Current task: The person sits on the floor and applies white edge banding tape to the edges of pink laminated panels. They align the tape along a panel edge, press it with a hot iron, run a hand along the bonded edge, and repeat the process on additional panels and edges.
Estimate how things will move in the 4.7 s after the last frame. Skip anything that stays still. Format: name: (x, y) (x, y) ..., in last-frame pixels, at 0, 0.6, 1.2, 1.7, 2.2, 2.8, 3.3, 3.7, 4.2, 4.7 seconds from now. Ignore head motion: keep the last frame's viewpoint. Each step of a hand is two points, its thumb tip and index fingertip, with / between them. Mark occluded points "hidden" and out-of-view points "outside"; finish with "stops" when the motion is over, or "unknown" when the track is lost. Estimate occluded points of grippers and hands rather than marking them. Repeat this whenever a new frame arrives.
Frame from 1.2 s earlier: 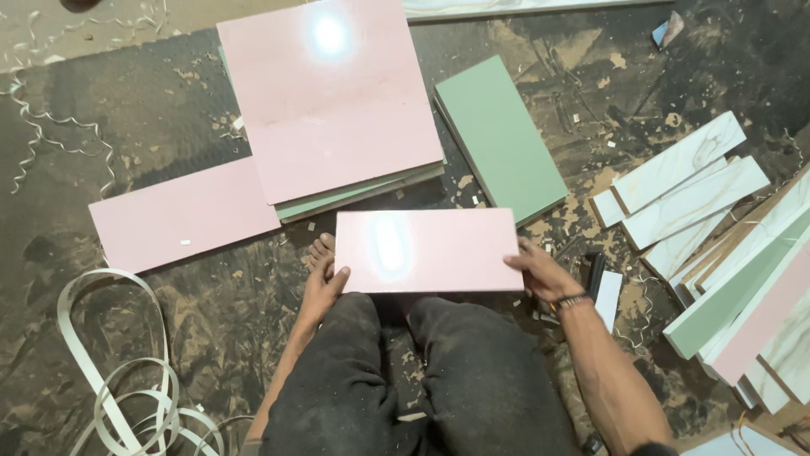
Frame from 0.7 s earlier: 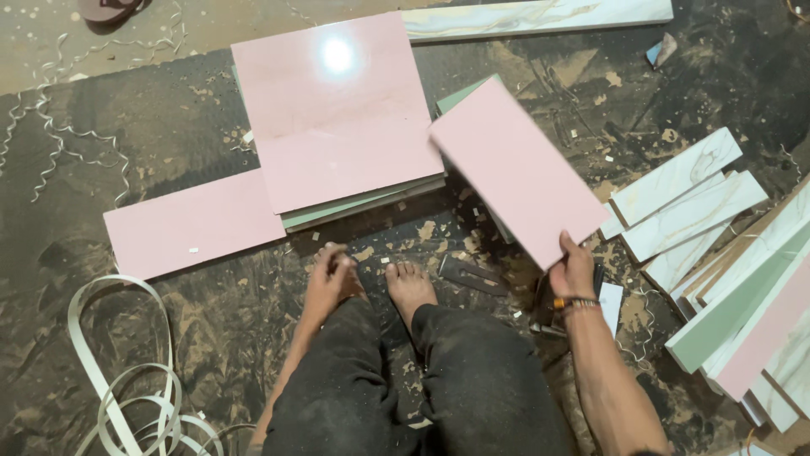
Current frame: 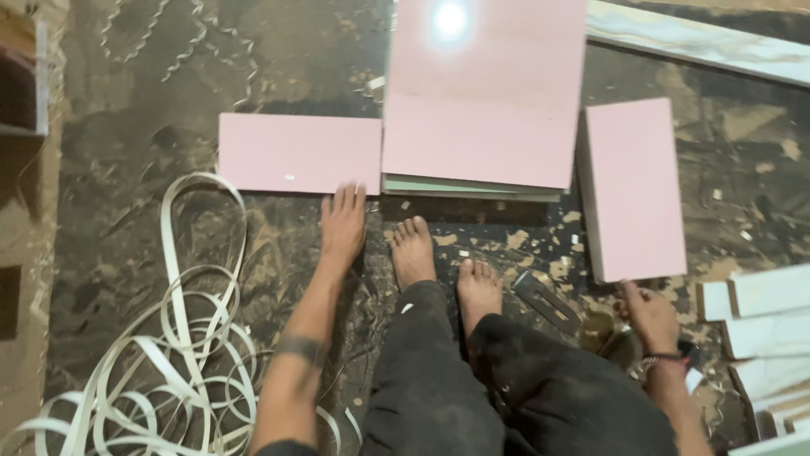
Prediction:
pink rectangular laminated panel: (300, 155) (298, 151) (325, 223) (516, 278) (525, 233) (476, 241) (508, 222) (521, 256) (520, 247) (522, 241)
white edge banding tape: (177, 355) (177, 355) (177, 355) (177, 355) (177, 355) outside outside (375, 266) (515, 237) (537, 237)
left hand: (360, 212)/(361, 179) (362, 181)/(382, 107) (341, 221)/(347, 195) (588, 208)/(591, 222) (423, 181)/(420, 170) (329, 376)/(315, 367) (344, 274)/(340, 253) (544, 251)/(553, 225) (495, 232)/(489, 211) (520, 239)/(532, 194)
right hand: (620, 273)/(618, 292) (503, 316)/(504, 316) (498, 305)/(498, 297) (522, 270)/(549, 197) (562, 243)/(562, 233) (430, 265)/(394, 222) (583, 225)/(593, 211) (560, 254)/(575, 222) (589, 244)/(593, 222) (590, 232)/(591, 210)

